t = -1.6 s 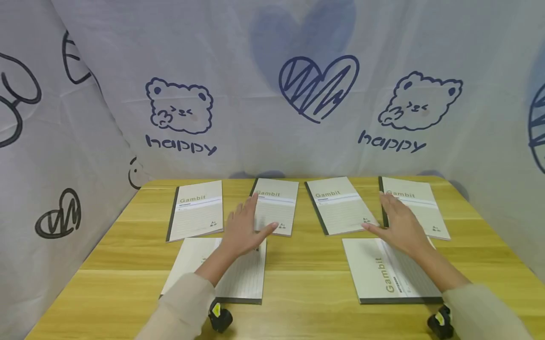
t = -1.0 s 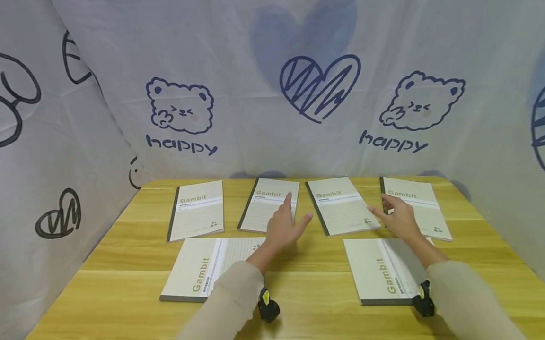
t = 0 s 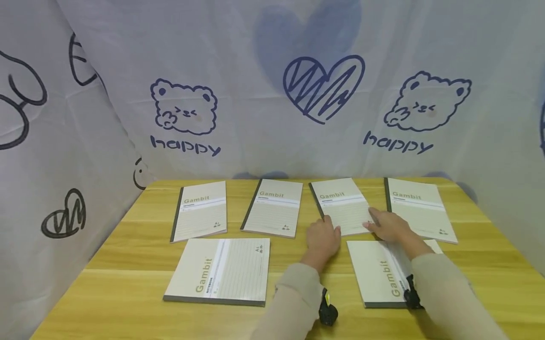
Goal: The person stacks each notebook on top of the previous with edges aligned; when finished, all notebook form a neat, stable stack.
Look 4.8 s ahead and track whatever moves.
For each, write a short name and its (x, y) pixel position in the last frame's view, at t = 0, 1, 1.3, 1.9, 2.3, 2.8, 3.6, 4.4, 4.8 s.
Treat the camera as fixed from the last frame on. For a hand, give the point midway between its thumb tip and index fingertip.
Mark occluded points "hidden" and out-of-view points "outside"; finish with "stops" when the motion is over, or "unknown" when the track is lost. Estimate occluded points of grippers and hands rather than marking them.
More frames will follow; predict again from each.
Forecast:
cream Gambit notebook: (344, 206) (342, 206) (339, 204) (335, 201) (325, 200) (306, 198) (279, 194) (276, 205) (276, 206)
left hand: (327, 220) (322, 215) (318, 209) (308, 206) (292, 205) (273, 204) (247, 202) (249, 211) (248, 214)
right hand: (360, 214) (356, 217) (354, 215) (352, 213) (341, 216) (322, 214) (292, 208) (287, 219) (287, 219)

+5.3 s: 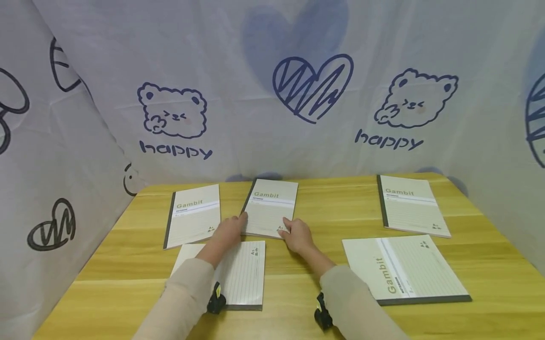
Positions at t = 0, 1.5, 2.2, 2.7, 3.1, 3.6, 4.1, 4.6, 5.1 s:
cream Gambit notebook: (194, 214) (194, 214) (194, 214) (196, 213) (195, 213) (194, 210) (192, 208) (200, 203) (221, 200)
left hand: (242, 219) (172, 220) (174, 228) (177, 231) (173, 229) (170, 221) (167, 217) (174, 214) (193, 213)
right hand: (279, 221) (241, 214) (222, 227) (219, 234) (219, 240) (219, 231) (219, 224) (225, 217) (243, 216)

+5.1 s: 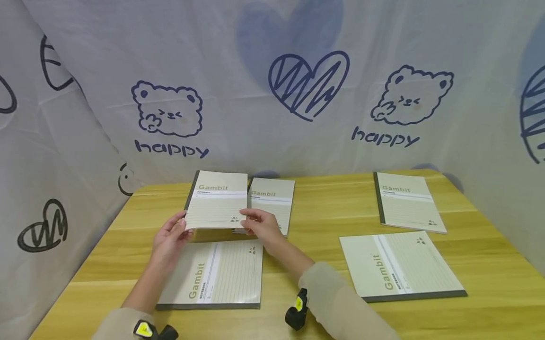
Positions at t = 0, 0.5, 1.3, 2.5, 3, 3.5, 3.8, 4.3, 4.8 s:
cream Gambit notebook: (218, 199) (240, 198) (262, 199) (268, 204) stops
left hand: (189, 213) (211, 211) (234, 209) (240, 210) (240, 213) (238, 219) (237, 213) (216, 206) (217, 242)
right hand: (240, 215) (260, 214) (279, 215) (281, 220) (281, 220) (280, 220) (281, 220) (261, 226) (256, 257)

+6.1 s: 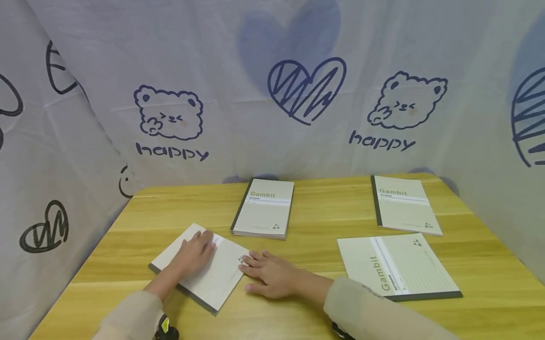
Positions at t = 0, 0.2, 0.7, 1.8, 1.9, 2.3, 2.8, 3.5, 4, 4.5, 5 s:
cream Gambit notebook with lined cover: (204, 265) (200, 262) (195, 255) (198, 250) (198, 250) (198, 250) (197, 249) (197, 247) (197, 238) (200, 231) (221, 208)
left hand: (214, 234) (214, 231) (217, 226) (182, 214) (178, 220) (174, 246) (180, 250) (179, 257) (173, 247) (170, 239) (192, 220)
right hand: (242, 270) (237, 273) (227, 279) (232, 242) (233, 241) (229, 245) (225, 246) (223, 249) (225, 244) (227, 238) (246, 220)

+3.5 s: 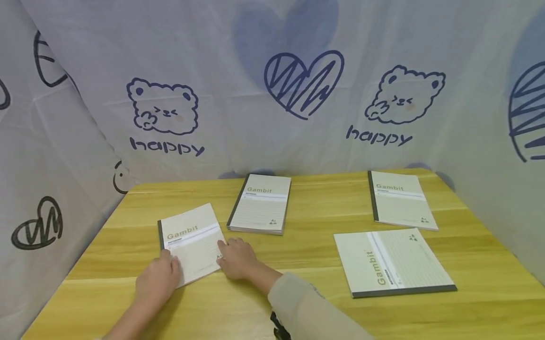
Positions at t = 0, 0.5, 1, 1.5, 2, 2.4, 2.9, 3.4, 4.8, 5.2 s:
cream Gambit notebook with lined cover: (193, 244) (193, 235) (195, 227) (217, 205) (244, 194) (258, 196) (262, 198) stops
left hand: (175, 254) (169, 244) (165, 235) (187, 216) (217, 201) (228, 200) (233, 204) (236, 203) (235, 202) (257, 197)
right hand: (220, 246) (221, 241) (223, 234) (242, 216) (265, 209) (275, 208) (277, 211) (276, 212) (277, 212) (296, 205)

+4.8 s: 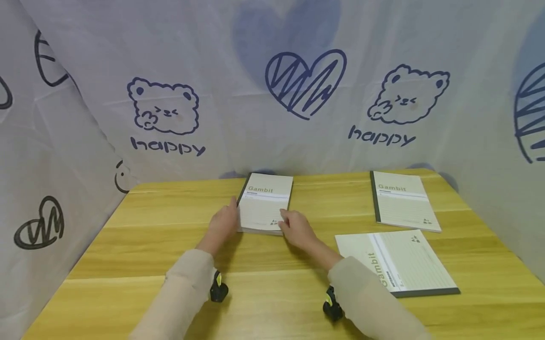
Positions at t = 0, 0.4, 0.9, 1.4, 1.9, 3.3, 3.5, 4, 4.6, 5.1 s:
cream Gambit notebook with lined cover: (395, 262) (395, 262) (395, 262) (395, 262) (394, 264) (363, 255) (353, 252) (337, 243) stops
left hand: (236, 203) (258, 197) (293, 219) (329, 246) (357, 275) (323, 248) (320, 239) (323, 220) (327, 217) (309, 227)
right hand: (278, 213) (297, 206) (333, 218) (363, 234) (395, 236) (383, 245) (378, 248) (363, 259) (350, 268) (365, 242)

